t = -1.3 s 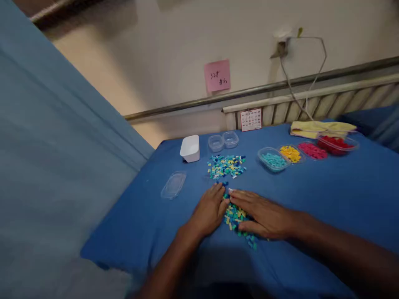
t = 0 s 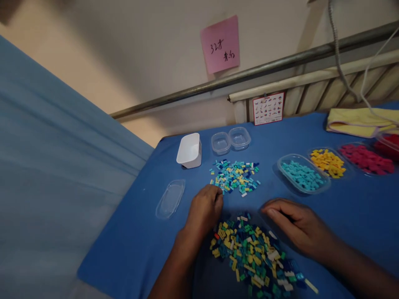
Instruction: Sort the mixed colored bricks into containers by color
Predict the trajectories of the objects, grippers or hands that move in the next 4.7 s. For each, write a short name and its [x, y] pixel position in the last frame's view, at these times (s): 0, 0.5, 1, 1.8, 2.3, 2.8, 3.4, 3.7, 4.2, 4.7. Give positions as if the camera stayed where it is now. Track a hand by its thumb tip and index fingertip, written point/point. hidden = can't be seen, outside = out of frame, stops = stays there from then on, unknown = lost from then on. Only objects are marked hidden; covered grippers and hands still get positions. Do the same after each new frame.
left hand: [220, 195]/[223, 196] [227, 195]/[227, 196] [224, 200]/[228, 201] [226, 200]/[232, 202] [287, 165]/[295, 165] [272, 180]/[272, 181] [271, 168]/[272, 167] [248, 176]/[255, 176] [238, 181]/[243, 180] [235, 188]/[241, 187]
right hand: [268, 213]/[264, 218] [270, 215]/[264, 220] [266, 213]/[261, 217] [263, 205]/[267, 216] [263, 205]/[266, 214] [263, 206]/[271, 218] [265, 206]/[268, 217] [265, 206]/[269, 217] stops

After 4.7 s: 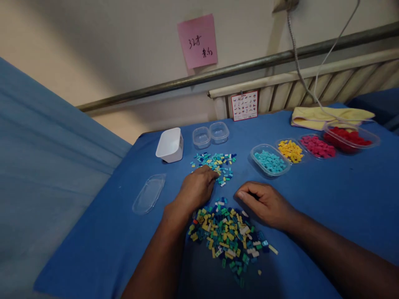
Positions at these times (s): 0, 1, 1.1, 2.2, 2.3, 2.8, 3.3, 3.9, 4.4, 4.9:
left hand: [213, 180]/[219, 179] [216, 184]/[217, 185] [216, 184]/[217, 184] [217, 184]/[221, 181] [216, 185]/[221, 183] [223, 189]/[226, 188] [227, 190]/[230, 188] [226, 181]/[230, 183] [257, 149]/[260, 149] [237, 184]/[235, 187]

